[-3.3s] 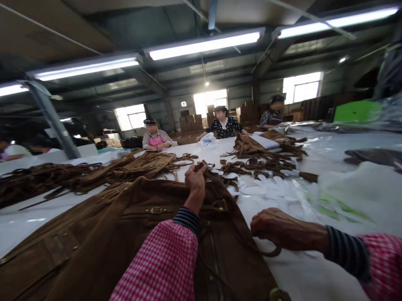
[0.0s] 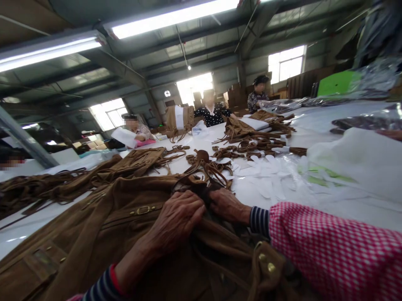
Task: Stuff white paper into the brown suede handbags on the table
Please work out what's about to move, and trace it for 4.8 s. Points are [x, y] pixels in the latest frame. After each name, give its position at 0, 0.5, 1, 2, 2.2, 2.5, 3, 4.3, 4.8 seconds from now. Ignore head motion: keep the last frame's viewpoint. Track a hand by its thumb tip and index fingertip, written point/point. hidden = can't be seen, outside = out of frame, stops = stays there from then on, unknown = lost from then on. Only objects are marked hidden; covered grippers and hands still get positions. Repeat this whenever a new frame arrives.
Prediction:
brown suede handbag: [141, 242] [152, 230] [161, 219] [171, 187] [176, 183] [184, 193] [182, 205] hidden hidden

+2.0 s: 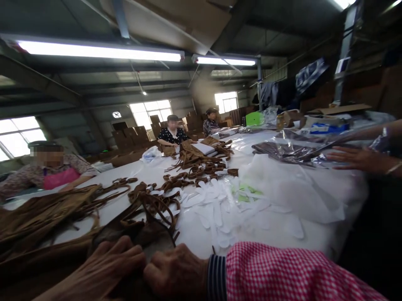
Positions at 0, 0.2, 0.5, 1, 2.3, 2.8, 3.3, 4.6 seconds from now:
brown suede handbag: [75, 268] [79, 263] [98, 271] [92, 294] hidden hidden outside hidden
right hand: [145, 286]/[151, 277] [156, 264]/[160, 260] [175, 253]/[177, 254] [208, 231]/[203, 236] [260, 247]/[262, 247] [251, 231]/[255, 234] [282, 273]/[287, 277] [192, 177]/[191, 171]

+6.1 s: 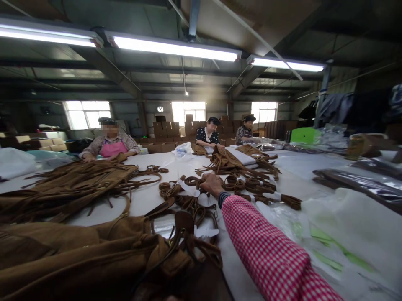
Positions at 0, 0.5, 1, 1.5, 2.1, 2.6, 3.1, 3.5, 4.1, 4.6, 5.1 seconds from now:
bunch of brown straps with white paper strips: [204, 186] [268, 201] [290, 231] [309, 225] [313, 226] stops
coiled brown strap: hidden hidden hidden hidden hidden hidden hidden [194, 213] [234, 232] [261, 256] [256, 252]
right hand: [201, 185]/[203, 180] [275, 188]/[273, 180] [298, 219]/[282, 208] [289, 206]/[285, 201] [345, 268]/[345, 271] outside outside [204, 221]/[200, 221] [262, 225]/[260, 225] [313, 257]/[315, 261] [275, 251]/[273, 253]

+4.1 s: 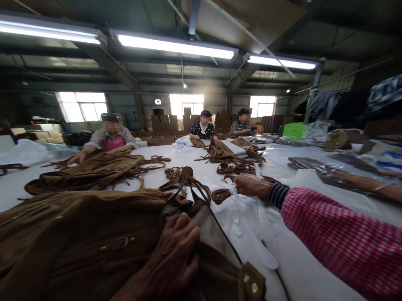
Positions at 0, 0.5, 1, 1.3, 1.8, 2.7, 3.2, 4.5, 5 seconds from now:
brown suede handbag: [113, 247] [122, 252] [121, 251] [107, 262] [105, 265] [114, 260] [121, 253] [110, 267] [107, 267]
coiled brown strap: [221, 196] [236, 206] [234, 206] [229, 184] [226, 207] [228, 215] [227, 216] stops
right hand: [240, 190]/[238, 191] [265, 203]/[266, 205] [246, 205]/[244, 206] [240, 193]/[242, 192] [250, 201]/[254, 199] [236, 207]/[232, 207] [231, 210]/[231, 213] [229, 211]/[229, 212] [223, 210]/[224, 211]

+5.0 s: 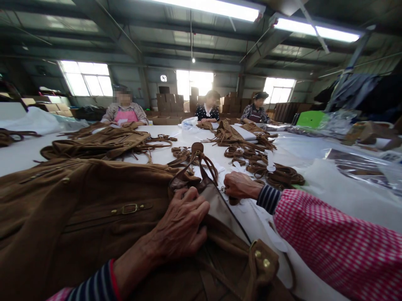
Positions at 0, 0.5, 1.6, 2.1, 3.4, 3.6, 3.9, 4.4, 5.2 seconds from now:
brown suede handbag: [119, 227] [117, 230] [77, 253] [104, 228] [108, 260] [113, 259] [111, 267] [105, 273] [116, 268]
left hand: [203, 227]/[203, 224] [202, 228]/[203, 224] [206, 232]/[203, 224] [197, 229]/[197, 232] [200, 235]/[210, 229] [208, 247]/[213, 240] [213, 227]/[207, 234] [211, 224]/[210, 229] [211, 220]/[209, 225]
right hand: [230, 190]/[230, 190] [229, 191]/[230, 192] [228, 190]/[231, 196] [226, 189]/[222, 189] [227, 223]/[228, 229] [228, 222]/[229, 229] [233, 222]/[232, 228] [235, 224]/[230, 227] [236, 222]/[235, 228]

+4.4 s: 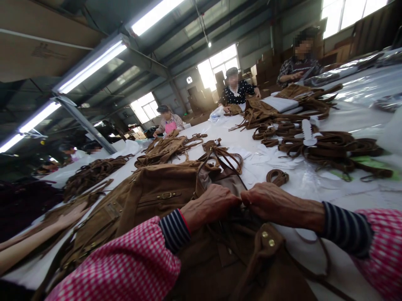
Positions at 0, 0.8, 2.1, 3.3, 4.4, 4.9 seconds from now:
brown suede handbag: [160, 226] [163, 224] [158, 233] [162, 228] [151, 221] [151, 221]
left hand: [231, 204]/[231, 208] [228, 201]/[226, 205] [225, 197]/[224, 203] [221, 203]/[227, 202] [231, 185]/[227, 190] [230, 186]/[230, 187]
right hand: [253, 204]/[249, 207] [252, 203]/[252, 208] [241, 205]/[241, 210] [236, 205]/[239, 207] [236, 191]/[238, 196] [231, 185]/[233, 188]

